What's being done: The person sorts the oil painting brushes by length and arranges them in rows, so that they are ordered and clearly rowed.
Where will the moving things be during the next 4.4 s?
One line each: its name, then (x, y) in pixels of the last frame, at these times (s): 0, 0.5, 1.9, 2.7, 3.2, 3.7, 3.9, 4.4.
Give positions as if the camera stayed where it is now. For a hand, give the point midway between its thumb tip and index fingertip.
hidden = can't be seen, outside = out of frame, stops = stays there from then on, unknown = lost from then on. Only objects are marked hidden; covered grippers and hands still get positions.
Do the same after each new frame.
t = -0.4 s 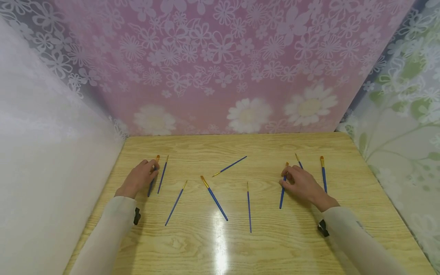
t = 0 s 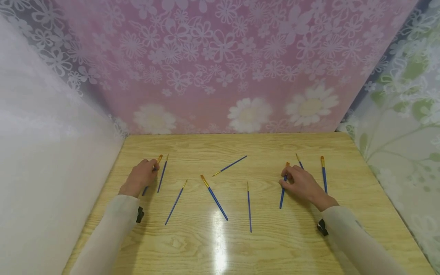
wide blue paintbrush: (153, 174) (154, 170) (192, 154) stops
left hand: (163, 170) (165, 165) (199, 148) (202, 151) (203, 151) (195, 150) (190, 153) (185, 165)

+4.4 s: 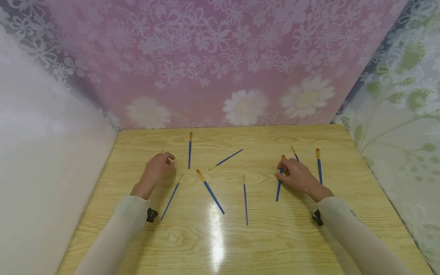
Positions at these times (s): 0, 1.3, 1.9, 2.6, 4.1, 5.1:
wide blue paintbrush: (280, 179) (282, 176) (281, 174) (270, 165) (215, 150) (199, 143)
left hand: (180, 161) (182, 188) stops
right hand: (281, 172) (278, 169) (282, 173) (271, 164) (217, 148) (201, 142)

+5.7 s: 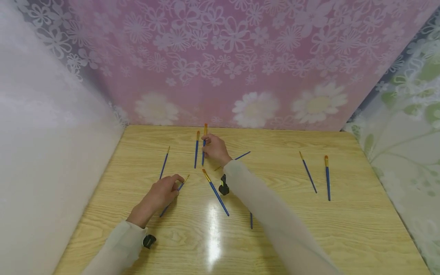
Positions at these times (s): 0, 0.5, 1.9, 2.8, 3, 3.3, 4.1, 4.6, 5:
thin blue paintbrush: (175, 196) (175, 196) (175, 196) (176, 196) (176, 196) (176, 197) (189, 197) stops
left hand: (185, 186) (186, 187) (186, 187) (185, 187) (185, 187) (186, 187) (196, 186) (197, 185) (202, 181)

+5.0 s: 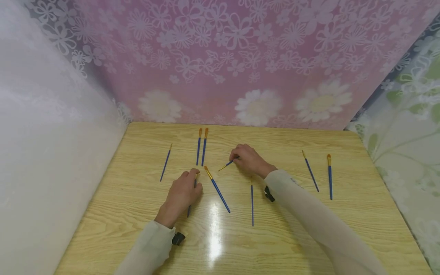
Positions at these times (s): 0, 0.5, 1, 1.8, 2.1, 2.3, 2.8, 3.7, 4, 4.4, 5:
wide blue paintbrush: (217, 189) (217, 189) (218, 191) (212, 191) (203, 181) (195, 171) (189, 150) stops
thin blue paintbrush: (234, 159) (235, 159) (234, 159) (234, 160) (236, 158) (236, 157) (231, 161) (211, 188) (207, 190) (202, 192) (200, 195)
left hand: (204, 179) (222, 181) (224, 187) (221, 187) (213, 176) (206, 166) (198, 146) (199, 143) stops
right hand: (236, 161) (236, 161) (237, 161) (236, 161) (238, 158) (238, 157) (231, 157) (213, 178) (209, 182) (205, 186) (202, 189)

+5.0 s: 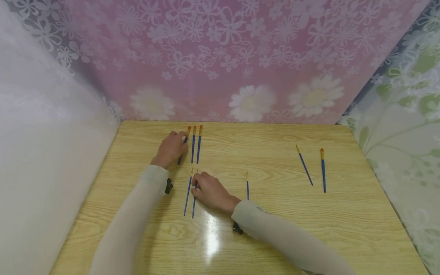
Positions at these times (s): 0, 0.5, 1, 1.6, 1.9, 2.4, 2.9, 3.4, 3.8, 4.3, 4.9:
thin blue paintbrush: (161, 161) (161, 161) (161, 161) (161, 161) (161, 161) (160, 162) (158, 162) (154, 162) (151, 164) (162, 179) (178, 190)
left hand: (192, 139) (191, 143) (191, 141) (168, 147) (168, 153) (168, 154) (166, 155) (164, 158) (160, 160) (171, 172) (187, 181)
right hand: (197, 187) (198, 187) (198, 187) (198, 187) (198, 187) (221, 176) (263, 159) (292, 155) (300, 156) stops

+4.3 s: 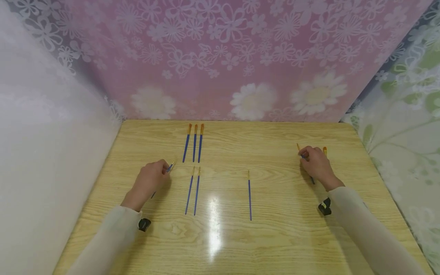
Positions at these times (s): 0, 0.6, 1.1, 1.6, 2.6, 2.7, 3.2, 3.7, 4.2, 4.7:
thin blue paintbrush: (164, 178) (179, 189) (183, 189) stops
left hand: (173, 171) (188, 180) (191, 179) (191, 178) (249, 188) (253, 189) stops

